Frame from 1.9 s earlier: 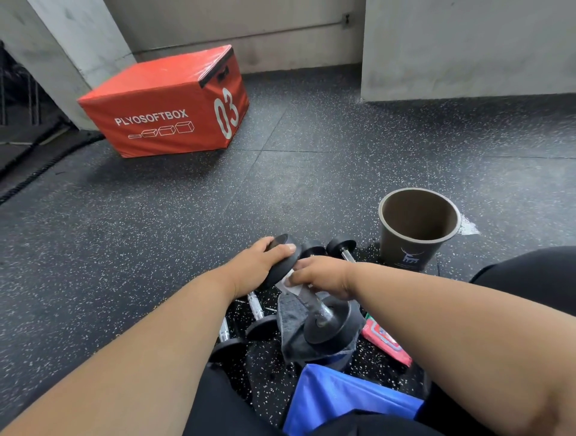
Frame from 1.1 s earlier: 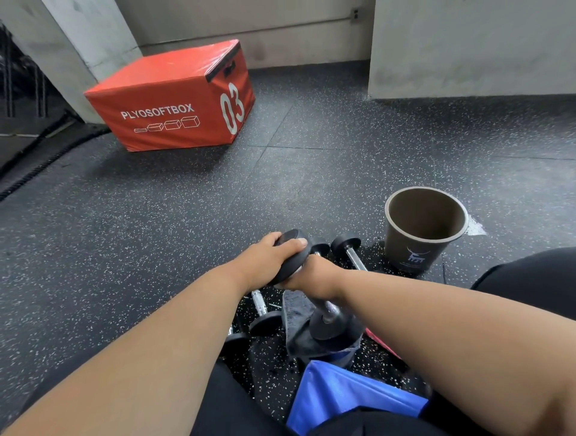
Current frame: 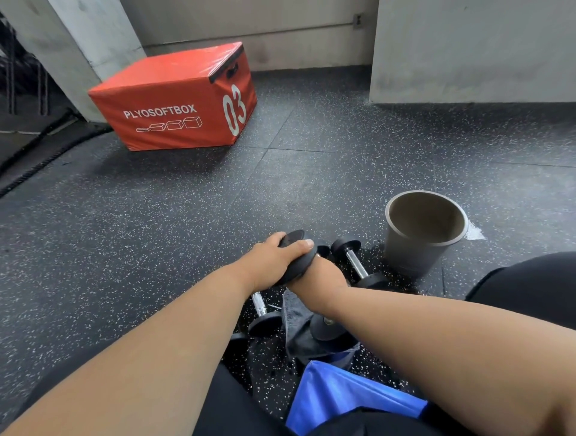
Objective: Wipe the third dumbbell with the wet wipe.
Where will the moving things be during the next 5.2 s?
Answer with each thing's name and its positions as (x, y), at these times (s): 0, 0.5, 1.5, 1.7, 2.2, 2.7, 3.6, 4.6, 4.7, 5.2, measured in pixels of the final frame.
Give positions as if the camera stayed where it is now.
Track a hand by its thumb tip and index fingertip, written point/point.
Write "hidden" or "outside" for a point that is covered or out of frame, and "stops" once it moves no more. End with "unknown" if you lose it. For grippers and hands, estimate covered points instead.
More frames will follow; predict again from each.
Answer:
white wet wipe: (298, 280) (299, 278) (292, 272) (293, 276) (282, 292) (289, 287) (301, 276) (312, 279) (311, 280) (306, 283)
left hand: (316, 238)/(290, 232) (306, 237)/(288, 240) (295, 236)/(285, 255) (298, 237)/(284, 250) (309, 241)/(284, 236) (310, 239)/(293, 244) (308, 238)/(289, 240) (309, 238)/(287, 240) (308, 238)/(285, 239) (302, 238)/(282, 238)
right hand: (302, 290)/(292, 281) (291, 298)/(294, 285) (279, 283)/(297, 274) (292, 286)/(297, 285) (283, 294)/(276, 284) (289, 283)/(294, 282) (294, 276)/(298, 282) (318, 277)/(318, 285) (318, 279)/(316, 284) (302, 294)/(309, 276)

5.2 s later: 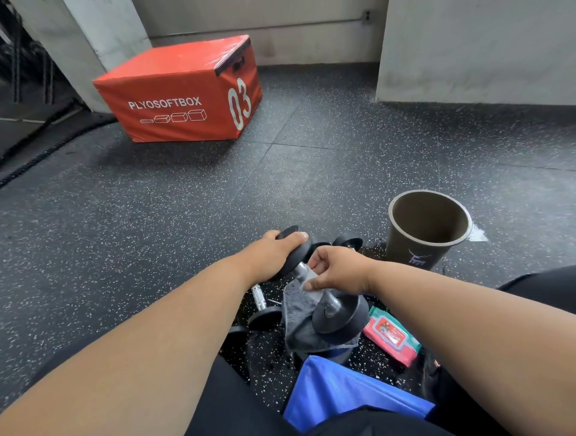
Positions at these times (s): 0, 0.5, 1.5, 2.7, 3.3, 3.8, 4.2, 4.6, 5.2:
white wet wipe: (308, 278) (306, 280) (303, 280) (325, 297) (305, 278) (313, 284) (308, 279) (311, 286) (305, 279)
right hand: (304, 289)/(311, 272) (297, 288)/(319, 282) (300, 289)/(305, 286) (332, 304)/(319, 300) (294, 284)/(314, 277) (311, 295)/(323, 281) (296, 287)/(315, 274) (307, 301)/(306, 280) (296, 298)/(295, 267)

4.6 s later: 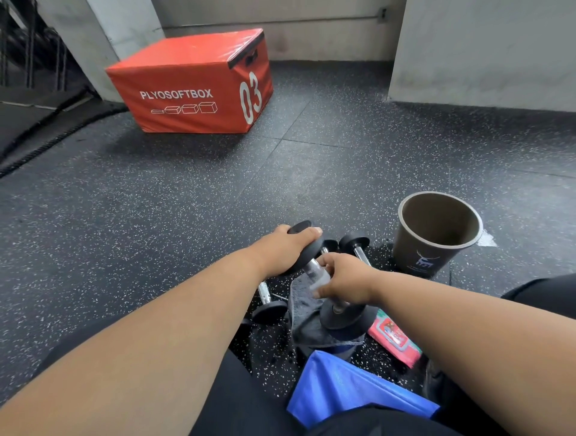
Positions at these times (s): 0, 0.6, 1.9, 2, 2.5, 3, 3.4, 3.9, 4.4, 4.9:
white wet wipe: (320, 281) (314, 274) (333, 291) (333, 291) (325, 279) (334, 283) (334, 286) (328, 289) (329, 293) (329, 296)
right hand: (315, 296)/(315, 275) (305, 292)/(304, 262) (336, 302)/(329, 295) (336, 301)/(330, 295) (325, 292)/(337, 280) (339, 283)/(343, 284) (337, 293)/(342, 285) (327, 306)/(334, 284) (329, 303)/(340, 287) (325, 299)/(317, 264)

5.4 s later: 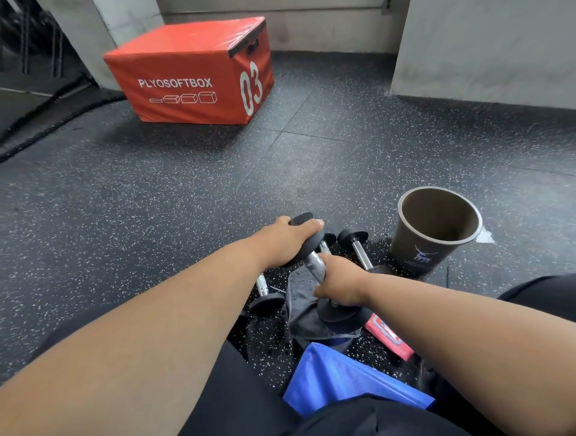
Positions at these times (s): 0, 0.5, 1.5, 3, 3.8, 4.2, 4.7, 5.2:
white wet wipe: (321, 278) (333, 290) (329, 293) (337, 296) (329, 294) (322, 300) (324, 302) (337, 302)
right hand: (317, 292)/(312, 272) (334, 295)/(327, 275) (328, 297)/(335, 273) (330, 299)/(324, 277) (336, 298)/(332, 271) (324, 307)/(319, 283) (313, 302)/(320, 285) (334, 302)/(327, 275)

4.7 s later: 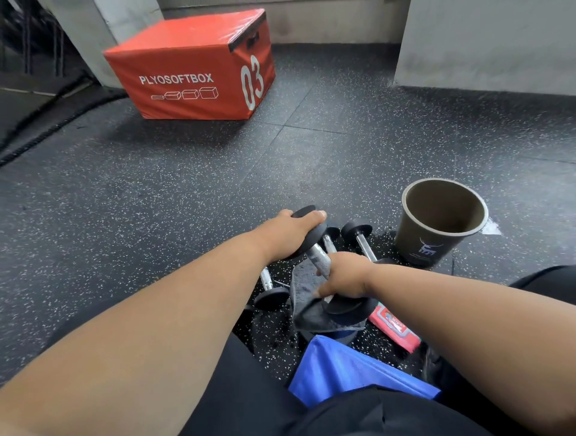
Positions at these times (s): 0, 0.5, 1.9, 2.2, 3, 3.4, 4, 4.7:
black dumbbell with chrome handle: (325, 265) (326, 267) (325, 266) (325, 266) (331, 266) (335, 267) (344, 264) (337, 258)
white wet wipe: (328, 295) (340, 295) (338, 290) (340, 287) (330, 259) (325, 253) (336, 248) (359, 242)
left hand: (326, 211)/(301, 220) (324, 212)/(298, 219) (324, 212)/(299, 218) (322, 211)/(299, 219) (333, 214)/(312, 219) (339, 234)/(299, 195) (338, 239)/(344, 247) (334, 223)/(335, 233)
right hand: (317, 295)/(324, 278) (338, 295)/(330, 268) (338, 295)/(322, 273) (341, 293)/(326, 276) (326, 254)/(322, 258) (319, 266)/(321, 265) (336, 269)/(324, 253) (371, 240)/(358, 226)

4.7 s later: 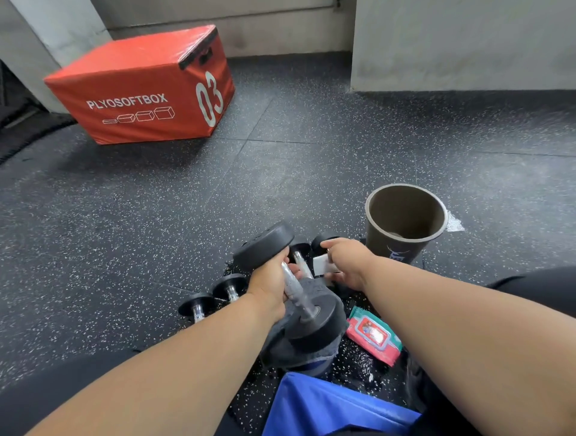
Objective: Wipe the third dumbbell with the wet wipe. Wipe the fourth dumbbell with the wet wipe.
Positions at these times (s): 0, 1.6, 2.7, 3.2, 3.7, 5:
black dumbbell with chrome handle: (295, 290) (266, 289) (264, 281) (262, 279) (247, 293) (247, 293)
black dumbbell with chrome handle: (303, 266) (303, 266) (301, 271) (302, 270) (299, 226) (281, 318)
white wet wipe: (322, 264) (315, 262) (295, 265) (298, 262) (292, 212) hidden
left hand: (291, 250)/(293, 260) (266, 271)/(267, 280) (261, 277)/(256, 283) (257, 272)/(253, 276) (250, 235)/(249, 241) (268, 254)/(244, 256)
right hand: (334, 261)/(319, 246) (312, 257)/(310, 269) (291, 260)/(298, 269) (294, 258)/(300, 269) (288, 211)/(292, 223) (241, 303)/(236, 286)

